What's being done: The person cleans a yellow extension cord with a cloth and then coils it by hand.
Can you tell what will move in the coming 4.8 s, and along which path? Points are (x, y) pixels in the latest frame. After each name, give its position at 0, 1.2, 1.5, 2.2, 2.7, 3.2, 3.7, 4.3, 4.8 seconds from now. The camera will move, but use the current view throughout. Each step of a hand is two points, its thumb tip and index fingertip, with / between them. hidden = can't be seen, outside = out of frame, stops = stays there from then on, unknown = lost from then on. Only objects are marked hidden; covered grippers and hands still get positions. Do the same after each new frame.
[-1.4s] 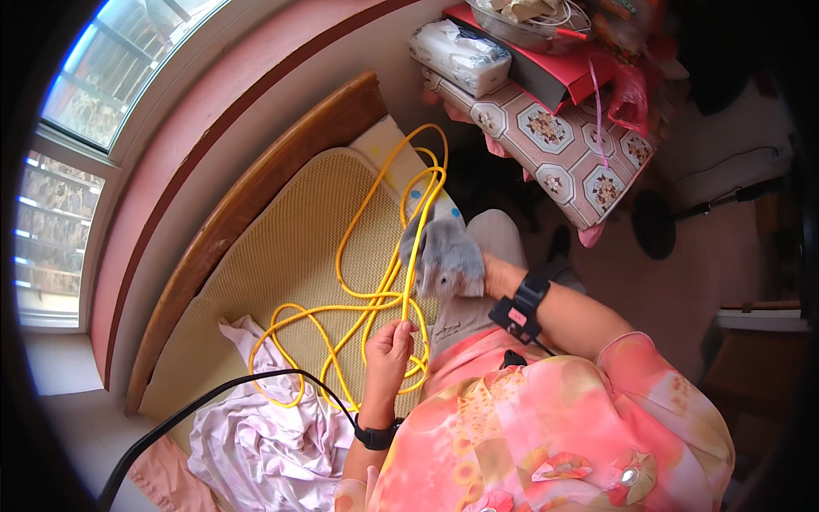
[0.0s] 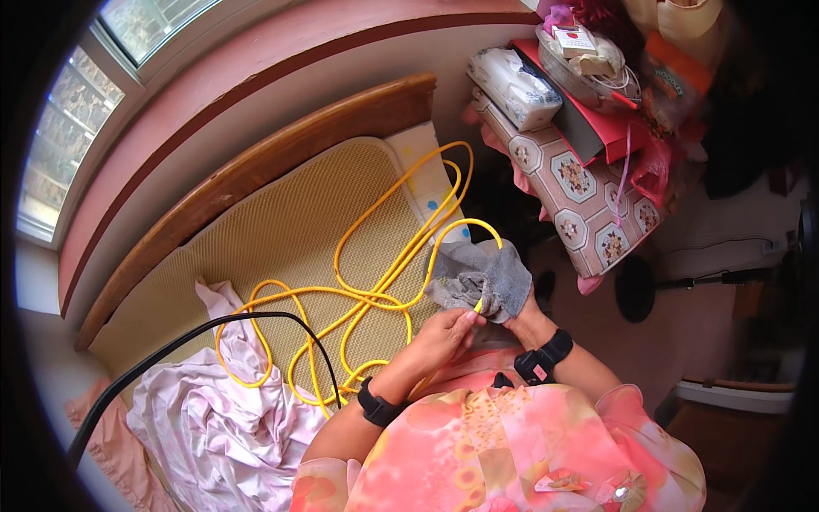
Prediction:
yellow extension cord: (377, 297) (360, 304) (357, 302) (359, 297) (357, 308) (362, 307) (372, 300) (365, 306) (378, 307)
gray cleaning cloth: (481, 276) (577, 201) (502, 277) (458, 234) (472, 244) (504, 255) (482, 339) (560, 276) (524, 301)
left hand: (473, 316)/(479, 326) (506, 337)/(508, 317) (499, 331)/(497, 319) (430, 338)/(438, 351) (418, 403)/(421, 404) (451, 367)/(454, 370) (455, 387)/(441, 376) (369, 394)/(365, 394) (446, 354)/(448, 331)
right hand: (504, 260)/(488, 253) (598, 222)/(579, 211) (521, 256)/(501, 248) (451, 220)/(448, 222) (489, 202)/(459, 212) (509, 237)/(500, 227) (482, 370)/(464, 364) (559, 291)/(552, 282) (516, 316)/(508, 306)

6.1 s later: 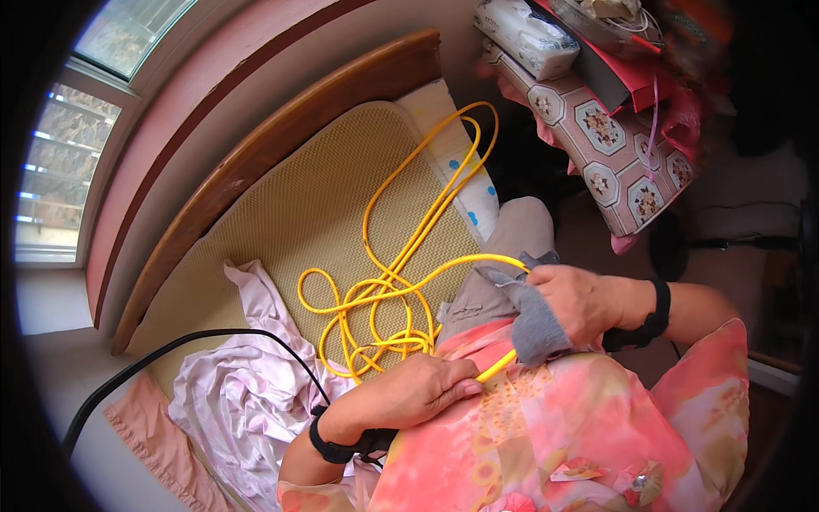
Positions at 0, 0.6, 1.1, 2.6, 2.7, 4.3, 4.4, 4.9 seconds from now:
yellow extension cord: (390, 279) (389, 274) (399, 272) (422, 245) (424, 245) (423, 257) (419, 260) (407, 227)
gray cleaning cloth: (532, 320) (546, 261) (552, 259) (520, 197) (525, 198) (505, 204) (510, 209) (438, 256)
left hand: (475, 390)/(466, 387) (447, 358)/(448, 327) (449, 375)/(437, 381) (490, 262)/(488, 269) (488, 260)/(489, 267) (392, 367)/(404, 373) (338, 309)/(356, 310) (368, 188)/(376, 188)
right hand: (547, 332)/(545, 330) (548, 277)/(538, 273) (554, 268)/(543, 261) (530, 152)/(517, 164) (533, 154)/(519, 165) (493, 166)/(489, 182) (500, 182)/(495, 196) (424, 233)/(418, 241)

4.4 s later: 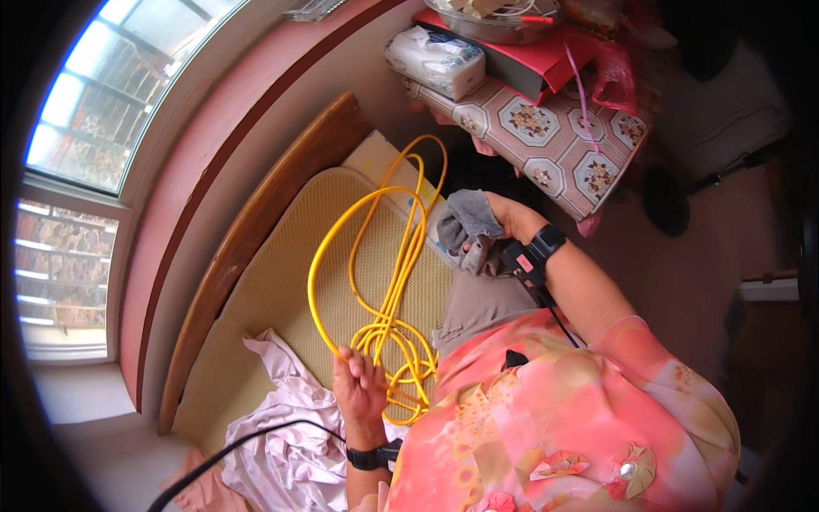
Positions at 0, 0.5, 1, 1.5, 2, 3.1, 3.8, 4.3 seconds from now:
yellow extension cord: (390, 301) (379, 274) (388, 276) (409, 265) (412, 269) (417, 264) (398, 261) (406, 232)
gray cleaning cloth: (466, 230) (408, 293) (443, 313) (446, 297) (461, 295) (466, 293) (479, 244) (482, 222)
left hand: (332, 358)/(346, 356) (340, 248)/(347, 245) (344, 253)/(351, 247) (387, 250)/(392, 244) (388, 255)/(394, 250) (401, 258)/(405, 252) (480, 269)/(480, 268) (429, 247)/(431, 245)
right hand: (449, 209)/(449, 223) (391, 277)/(388, 285) (432, 310)/(425, 314) (430, 278)/(419, 279) (444, 273)/(433, 284) (450, 269)/(442, 276) (460, 252)/(457, 244) (480, 222)/(467, 222)

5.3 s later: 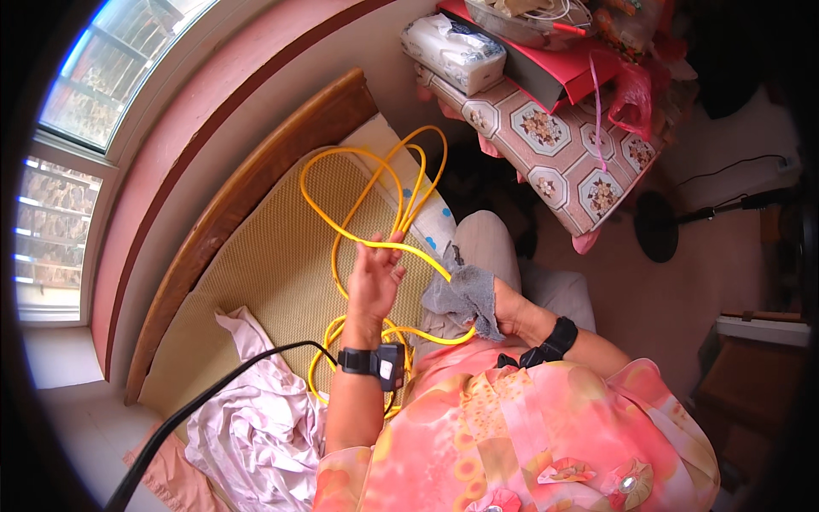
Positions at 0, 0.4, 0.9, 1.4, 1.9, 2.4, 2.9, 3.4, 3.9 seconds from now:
yellow extension cord: (397, 246) (391, 246) (387, 259) (391, 245) (388, 257) (388, 257) (389, 261) (386, 263) (392, 255)
gray cleaning cloth: (465, 297) (451, 300) (449, 317) (455, 292) (452, 264) (444, 257) (460, 263) (464, 242) (448, 268)
left hand: (357, 243)/(386, 237) (399, 244)/(411, 245) (362, 238)/(373, 236) (400, 256)/(416, 254) (457, 301)/(457, 316) (448, 306)/(450, 308) (447, 312)/(453, 314) (451, 318)/(458, 324) (446, 311)/(451, 318)
right hand: (456, 286)/(446, 288) (440, 284)/(429, 290) (432, 319)/(426, 318) (444, 270)/(432, 269) (454, 236)/(443, 249) (437, 234)/(433, 238) (456, 237)/(439, 248) (463, 211)/(456, 219) (440, 259)/(435, 259)

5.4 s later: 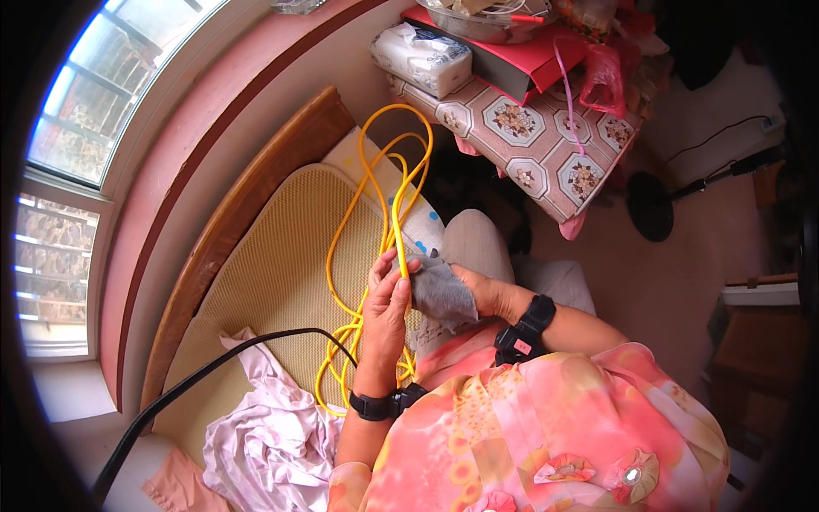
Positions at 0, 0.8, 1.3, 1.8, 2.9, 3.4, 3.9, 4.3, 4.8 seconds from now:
yellow extension cord: (392, 243) (379, 272) (381, 266) (376, 272) (377, 272) (375, 275) (383, 243) (380, 269) (370, 281)
gray cleaning cloth: (442, 292) (450, 260) (431, 236) (425, 277) (423, 258) (430, 273) (419, 304) (411, 303) (430, 333)
left hand: (406, 280)/(419, 267) (435, 325)/(421, 311) (430, 320)/(440, 326) (414, 309)/(426, 310) (437, 323)/(444, 333) (419, 299)/(415, 268) (395, 236)/(413, 238) (352, 232)/(358, 234) (320, 246)/(332, 239)
right hand: (431, 283)/(413, 279) (454, 232)/(443, 240) (437, 199)/(428, 207) (416, 261)/(405, 267) (428, 230)/(417, 244) (426, 262)/(414, 261) (405, 282)/(399, 290) (399, 293)/(393, 303) (413, 325)/(415, 337)

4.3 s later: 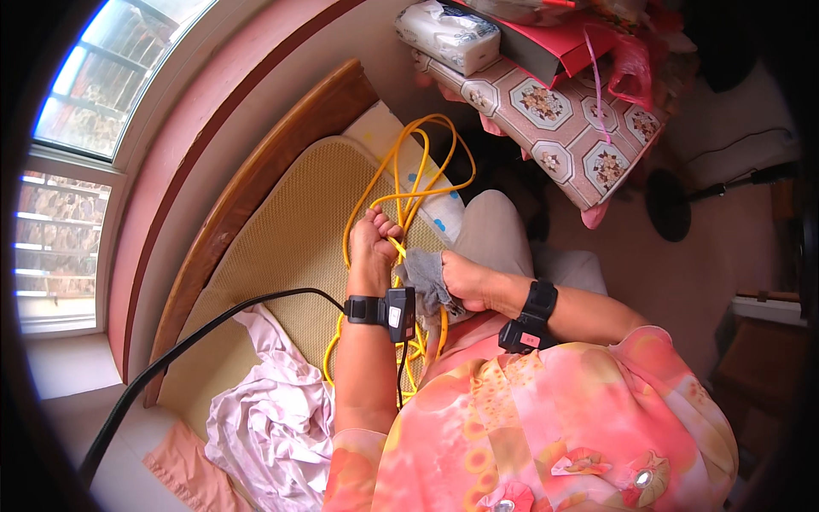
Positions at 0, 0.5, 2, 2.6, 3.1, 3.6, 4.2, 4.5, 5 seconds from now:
gray cleaning cloth: (427, 282) (445, 313) (456, 271) (467, 260) (451, 245) (463, 225) (465, 252) (463, 258) (456, 253)
left hand: (371, 206)/(377, 209) (337, 219)/(350, 212) (433, 289)/(425, 285) (468, 297)/(455, 296) (460, 325)/(442, 325) (455, 339)/(458, 339) (459, 337)/(461, 310) (459, 337)/(462, 307) (461, 332)/(468, 305)
right hand: (416, 271)/(410, 281) (429, 304)/(430, 317) (457, 254)/(441, 252) (460, 252)/(450, 249) (445, 228)/(438, 232) (464, 191)/(446, 205) (464, 226)/(444, 236) (458, 233)/(440, 243) (457, 223)/(441, 237)

